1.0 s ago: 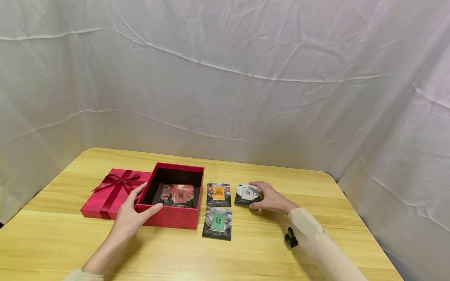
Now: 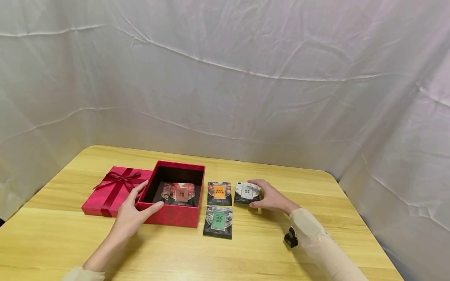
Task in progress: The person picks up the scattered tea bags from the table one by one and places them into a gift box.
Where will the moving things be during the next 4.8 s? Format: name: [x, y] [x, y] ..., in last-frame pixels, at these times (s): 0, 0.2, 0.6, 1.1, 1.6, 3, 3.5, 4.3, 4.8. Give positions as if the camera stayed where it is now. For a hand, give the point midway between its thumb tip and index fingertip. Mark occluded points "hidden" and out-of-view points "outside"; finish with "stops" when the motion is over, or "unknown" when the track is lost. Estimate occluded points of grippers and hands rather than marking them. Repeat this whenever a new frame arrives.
white-label tea bag: [247, 193] [246, 192] [245, 192] [241, 193] [239, 191] [219, 180] [210, 177] [198, 176] [192, 173]
right hand: [250, 192] [249, 192] [248, 192] [245, 192] [244, 190] [223, 178] [214, 174] [203, 172] [197, 170]

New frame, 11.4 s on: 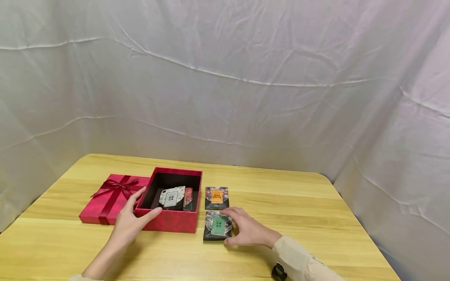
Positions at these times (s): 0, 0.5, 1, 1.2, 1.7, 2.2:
green-label tea bag: [218, 226] [220, 224] [223, 219] [224, 216] [222, 211] hidden
right hand: [224, 226] [226, 224] [229, 219] [230, 216] [229, 209] unknown

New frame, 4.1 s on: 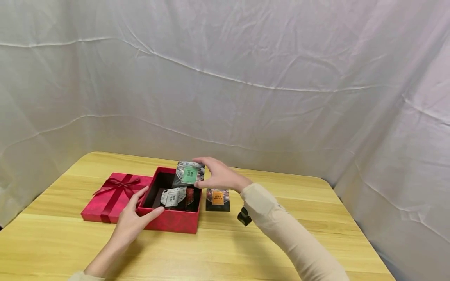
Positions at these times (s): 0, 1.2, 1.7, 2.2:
green-label tea bag: [189, 174] [178, 188] [182, 189] [187, 200]
right hand: [194, 172] [180, 183] [176, 186] [181, 182]

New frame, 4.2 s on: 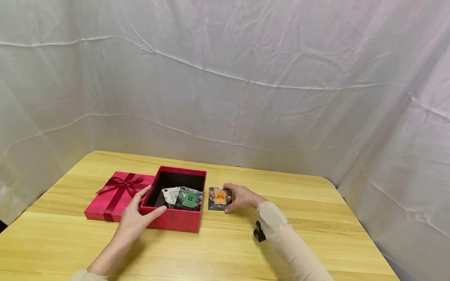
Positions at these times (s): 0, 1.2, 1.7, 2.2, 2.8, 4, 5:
orange-label tea bag: [220, 198] [222, 199] [225, 198] [230, 198] [234, 201] [231, 199] [212, 184]
right hand: [225, 197] [228, 199] [231, 199] [236, 199] [239, 203] [238, 201] [219, 185]

